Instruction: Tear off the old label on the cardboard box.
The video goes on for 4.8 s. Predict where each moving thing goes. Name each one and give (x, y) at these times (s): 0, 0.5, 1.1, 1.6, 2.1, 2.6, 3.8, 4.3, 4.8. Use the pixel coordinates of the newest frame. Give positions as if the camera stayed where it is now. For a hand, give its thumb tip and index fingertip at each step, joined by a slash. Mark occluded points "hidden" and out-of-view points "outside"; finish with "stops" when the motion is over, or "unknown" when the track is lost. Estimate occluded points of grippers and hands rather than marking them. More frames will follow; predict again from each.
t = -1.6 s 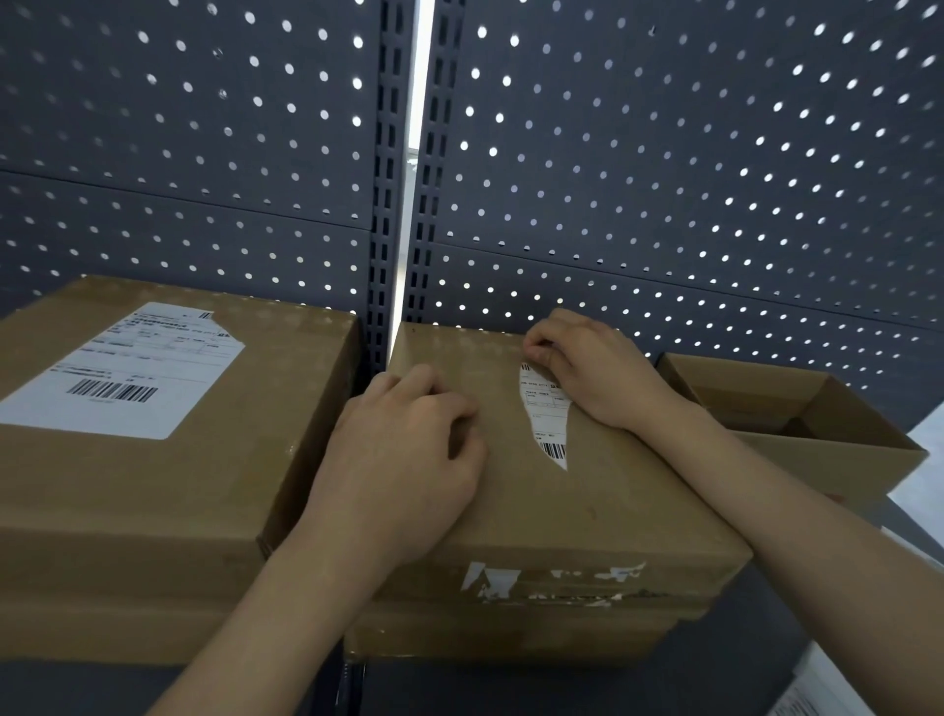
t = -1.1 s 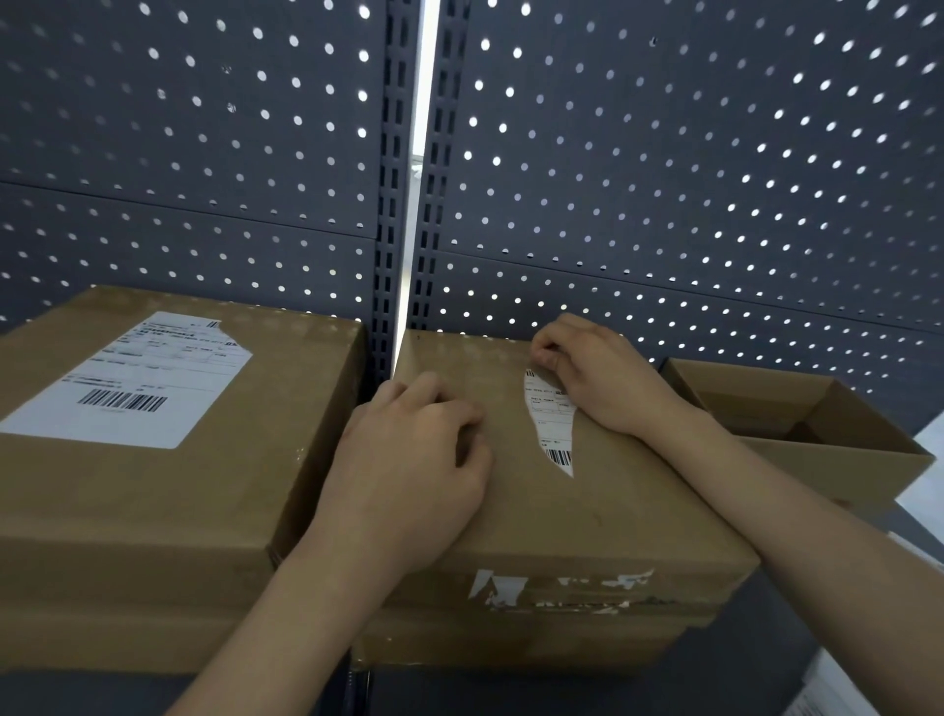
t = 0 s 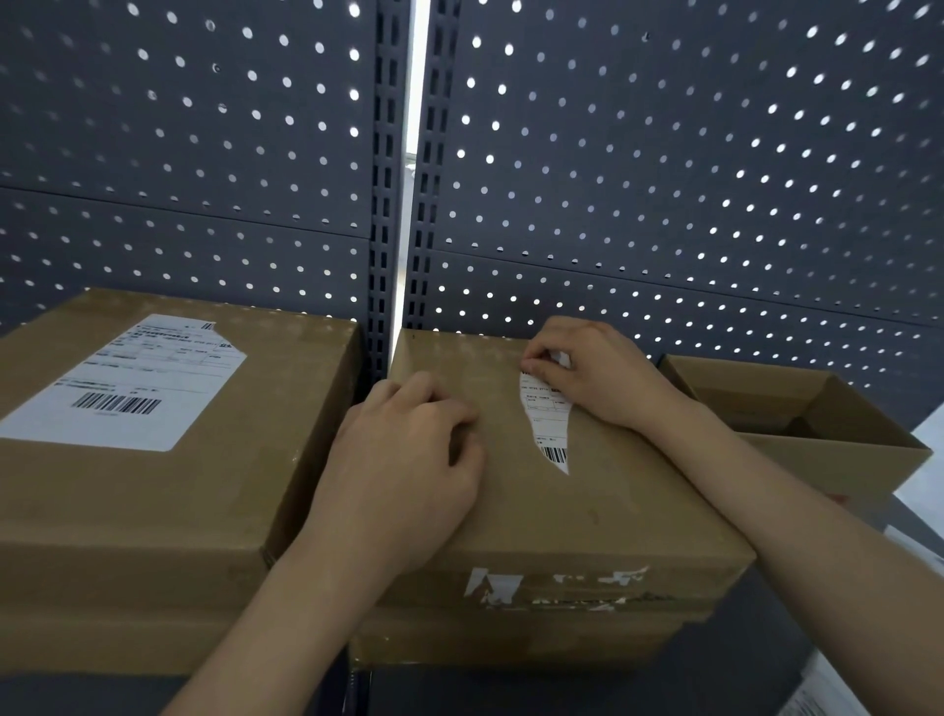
right hand: (523, 362)/(523, 366) (523, 354)/(527, 362) (525, 363)/(524, 370) (525, 351)/(511, 346) (570, 321)/(574, 344) (603, 347)/(579, 356) (534, 365)/(532, 372) (539, 363)/(537, 374) (549, 358)/(543, 369)

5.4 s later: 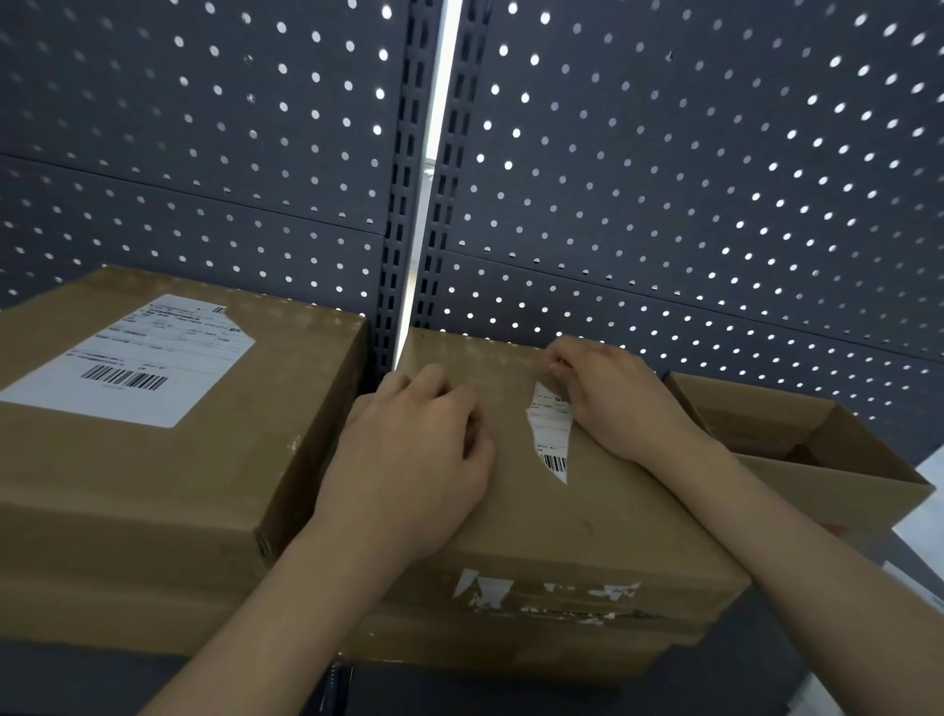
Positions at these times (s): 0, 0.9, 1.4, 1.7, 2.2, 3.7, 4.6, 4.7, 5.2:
right hand: (556, 366)/(552, 376) (543, 372)/(543, 382) (547, 372)/(541, 384) (549, 369)/(545, 382) (548, 371)/(541, 382) (544, 378)/(536, 381) (541, 380)/(536, 381) (541, 378)/(537, 382) (548, 372)/(547, 384)

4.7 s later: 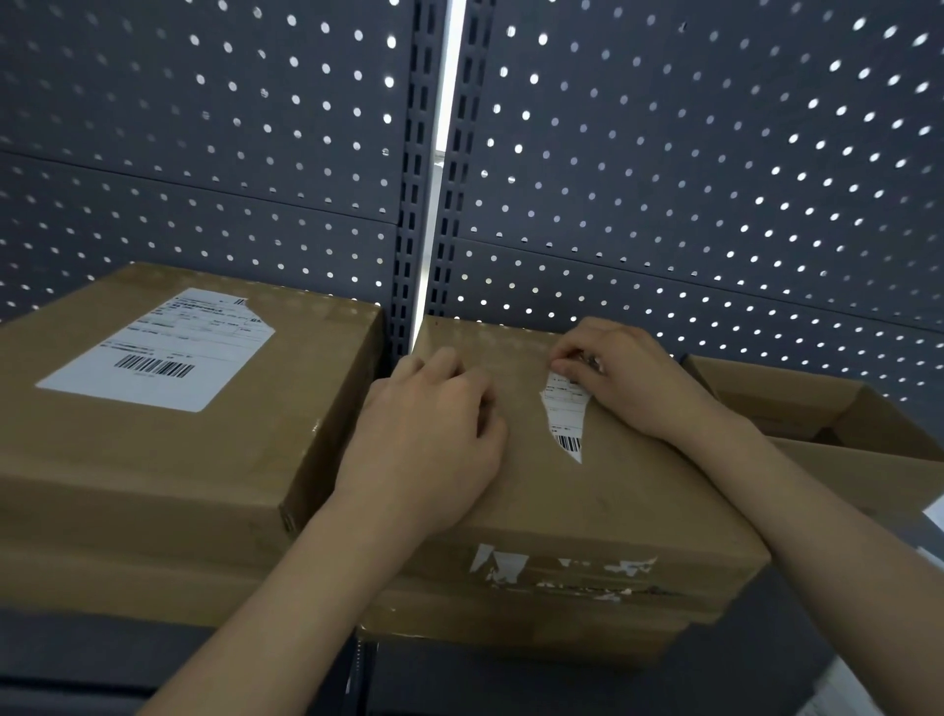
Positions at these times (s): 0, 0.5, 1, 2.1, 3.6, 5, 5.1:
crumpled white label scraps: hidden hidden hidden (603, 380) (622, 416) (658, 446) (661, 450)
right hand: (554, 362)/(550, 366) (562, 356)/(561, 368) (562, 360)/(559, 370) (554, 381)/(555, 390) (564, 451)/(587, 455) (571, 428)/(585, 455) (565, 428)/(585, 456)

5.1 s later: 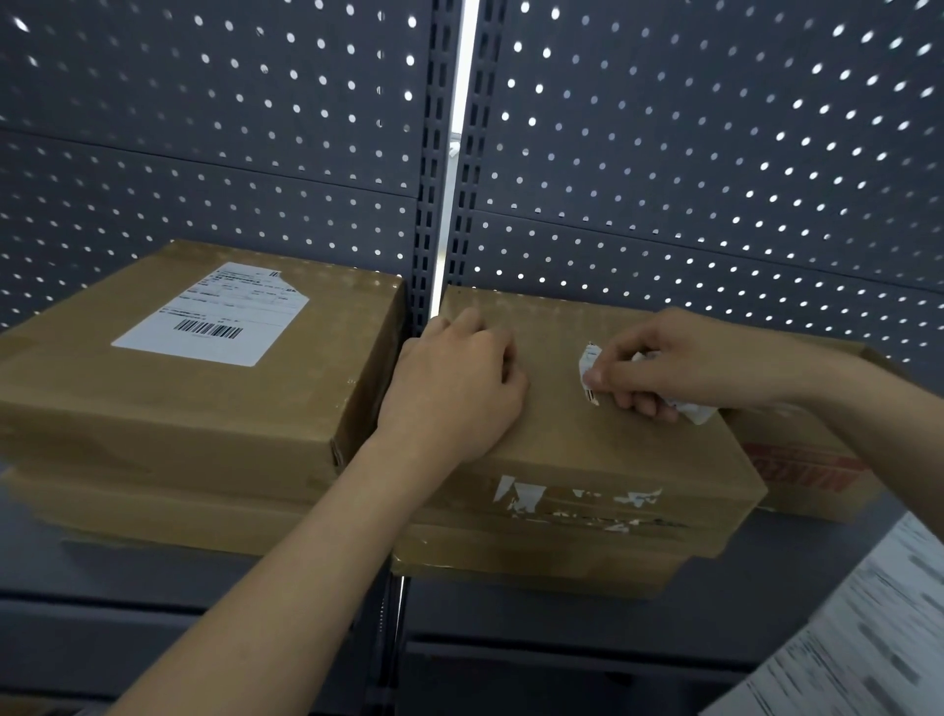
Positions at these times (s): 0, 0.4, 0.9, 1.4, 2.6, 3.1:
crumpled white label scraps: (667, 393) (645, 367) (635, 373) (655, 340) (682, 326) (688, 357)
torn old barcode label piece: (590, 371) (593, 369) (593, 360) (594, 357) (631, 324) (662, 306)
right hand: (580, 377)/(598, 401) (602, 373)/(611, 393) (578, 393)/(570, 378) (604, 327)/(606, 352) (662, 306)/(635, 294) (684, 306)/(648, 298)

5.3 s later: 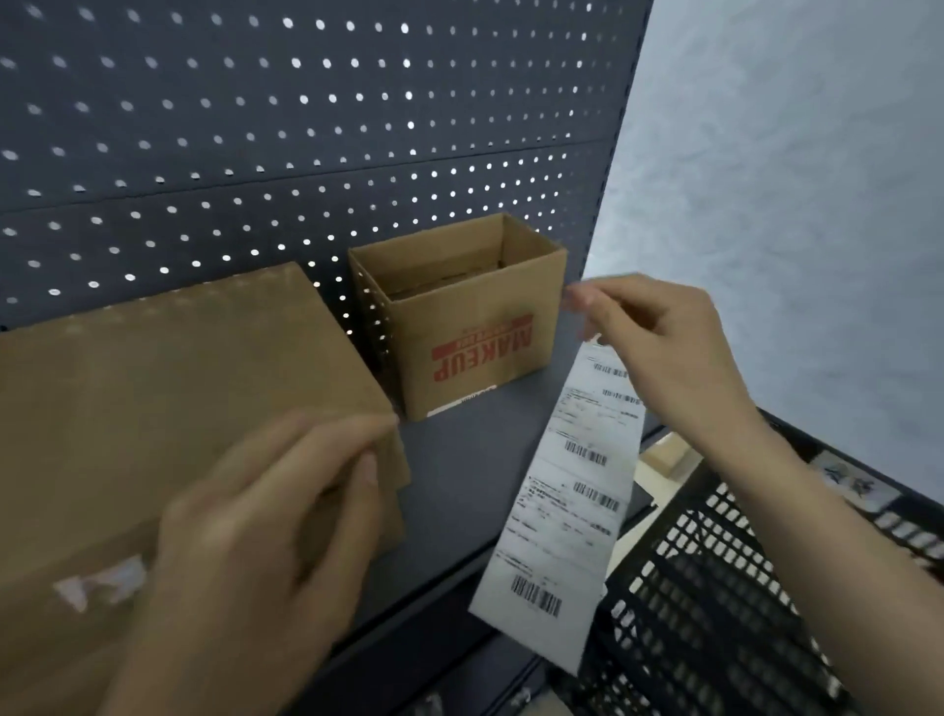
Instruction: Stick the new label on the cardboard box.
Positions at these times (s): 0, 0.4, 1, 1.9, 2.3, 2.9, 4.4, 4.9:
new white shipping label: (549, 568) (549, 568) (597, 552) (634, 503) (656, 523) (626, 484) hidden hidden
long backing strip of shipping labels: (578, 480) (578, 480) (606, 467) (619, 410) (629, 416) (629, 419) hidden (581, 407)
right hand: (583, 289)/(561, 298) (624, 565)/(638, 551) (645, 546)/(626, 539) (627, 441)/(617, 420) (644, 452)/(641, 444) (671, 472)/(665, 470) unknown

